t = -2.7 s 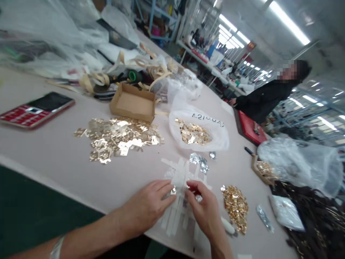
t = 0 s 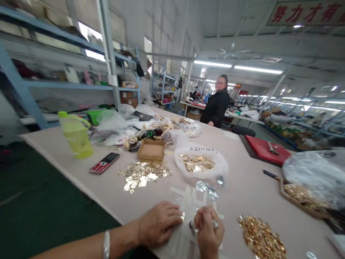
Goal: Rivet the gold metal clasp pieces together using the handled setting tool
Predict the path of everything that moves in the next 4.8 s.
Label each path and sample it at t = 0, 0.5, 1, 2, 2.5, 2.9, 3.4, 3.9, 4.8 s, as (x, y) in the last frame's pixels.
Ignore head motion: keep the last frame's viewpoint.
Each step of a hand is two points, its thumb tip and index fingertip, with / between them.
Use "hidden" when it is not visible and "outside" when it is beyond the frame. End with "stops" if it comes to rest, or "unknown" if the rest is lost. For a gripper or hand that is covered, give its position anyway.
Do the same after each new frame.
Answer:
white-handled setting tool: (202, 225) (206, 228) (209, 240) (207, 229) (204, 232) (198, 215) (192, 210) (196, 216) (204, 228)
left hand: (171, 231)/(181, 226) (173, 231)/(182, 226) (169, 231)/(177, 224) (171, 237)/(182, 230) (173, 238)/(180, 226) (173, 232)/(179, 224) (172, 231)/(178, 224) (173, 231)/(177, 225) (179, 216)/(186, 217)
right hand: (204, 208)/(197, 217) (206, 212)/(202, 225) (207, 217)/(205, 229) (217, 213)/(211, 208) (217, 212)/(214, 225) (212, 200)/(210, 220) (200, 197)/(200, 216) unknown

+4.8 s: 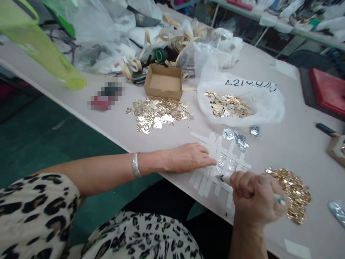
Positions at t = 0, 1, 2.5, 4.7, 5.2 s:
white-handled setting tool: (248, 189) (232, 167) (222, 165) hidden hidden
left hand: (205, 163)/(213, 164) (199, 176)/(205, 169) (195, 170)/(194, 169) (215, 97)/(216, 96) (153, 128)/(159, 125)
right hand: (252, 177)/(255, 198) (254, 155)/(253, 169) (229, 148)/(233, 169) (234, 174)/(232, 172) unknown

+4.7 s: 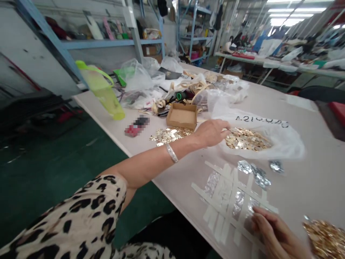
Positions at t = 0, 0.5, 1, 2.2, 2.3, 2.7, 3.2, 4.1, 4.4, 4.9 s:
gold clasp plate: hidden hidden (183, 148) (217, 196) stops
small silver backing piece: hidden hidden hidden hidden hidden hidden hidden (239, 172) (239, 171) (222, 193)
left hand: (227, 131)/(228, 130) (170, 155)/(175, 152) (176, 151)/(180, 152) (213, 197)/(224, 190) (212, 191)/(221, 179) (214, 195)/(222, 195) (212, 202)/(220, 200) (211, 203)/(218, 202) (212, 205)/(218, 201) (210, 207)/(212, 206)

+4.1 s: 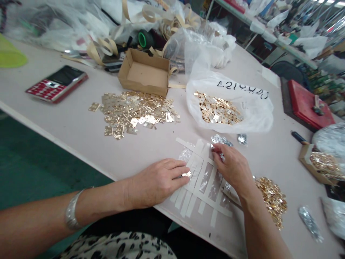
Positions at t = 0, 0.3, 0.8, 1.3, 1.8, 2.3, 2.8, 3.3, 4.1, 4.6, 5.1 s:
white-handled setting tool: (234, 199) (234, 199) (234, 199) (234, 199) (248, 203) (269, 208) (214, 179) (210, 178) (199, 182) (214, 198) (234, 219)
gold clasp plate: (187, 174) (187, 174) (186, 175) (186, 176) (186, 176) (186, 176) (187, 175) (186, 174) (185, 175) (184, 174) (184, 183)
small silver backing piece: (212, 147) (212, 146) (193, 172) (187, 173) hidden hidden hidden hidden hidden hidden hidden
left hand: (180, 184)/(188, 181) (181, 186)/(188, 180) (178, 189)/(182, 186) (178, 190)/(186, 181) (178, 190)/(186, 182) (179, 186)/(186, 182) (180, 185)/(185, 181) (180, 185)/(184, 184) (180, 186)/(183, 183) (178, 184)/(179, 184) (189, 174)/(194, 177)
right hand: (216, 154)/(213, 149) (216, 151)/(212, 145) (196, 174)/(196, 168) (192, 175)/(188, 170) (217, 184)/(217, 175) (275, 209)/(272, 191) (243, 169)/(240, 186) (239, 170)/(239, 188) (225, 176)/(226, 199) unknown

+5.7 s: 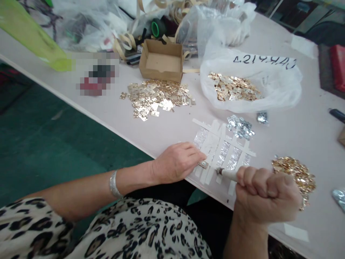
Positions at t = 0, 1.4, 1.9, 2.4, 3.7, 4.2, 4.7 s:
white-handled setting tool: (248, 181) (235, 174) (228, 174) (226, 173) (259, 184) stops
left hand: (199, 163)/(205, 160) (194, 177)/(203, 171) (196, 177)/(198, 173) (195, 171)/(196, 169) (238, 68)/(250, 61) (152, 113)/(155, 114) (158, 111)/(161, 113)
right hand: (277, 178)/(275, 199) (262, 171)/(260, 185) (228, 165)/(232, 185) (235, 165)/(239, 190) unknown

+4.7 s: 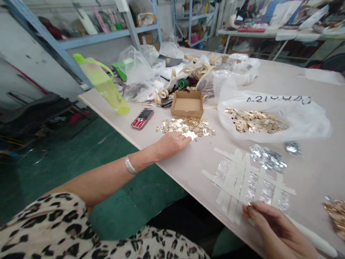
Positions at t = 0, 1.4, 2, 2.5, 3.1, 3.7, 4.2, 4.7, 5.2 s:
gold clasp plate: (190, 138) (230, 183) (230, 184) (236, 189) (237, 191) (235, 180) stops
small gold clasp fitting: hidden (232, 184) (235, 187) (237, 190) (238, 192) hidden hidden hidden hidden
small silver backing piece: hidden hidden hidden hidden hidden hidden hidden (260, 160) (245, 172)
left hand: (184, 142)/(185, 143) (226, 179)/(233, 175) (227, 183)/(238, 183) (234, 190)/(247, 180) (235, 194)/(245, 182) (231, 182)/(240, 179) (232, 193)/(239, 189) (232, 193)/(238, 189) (231, 192)/(236, 188)

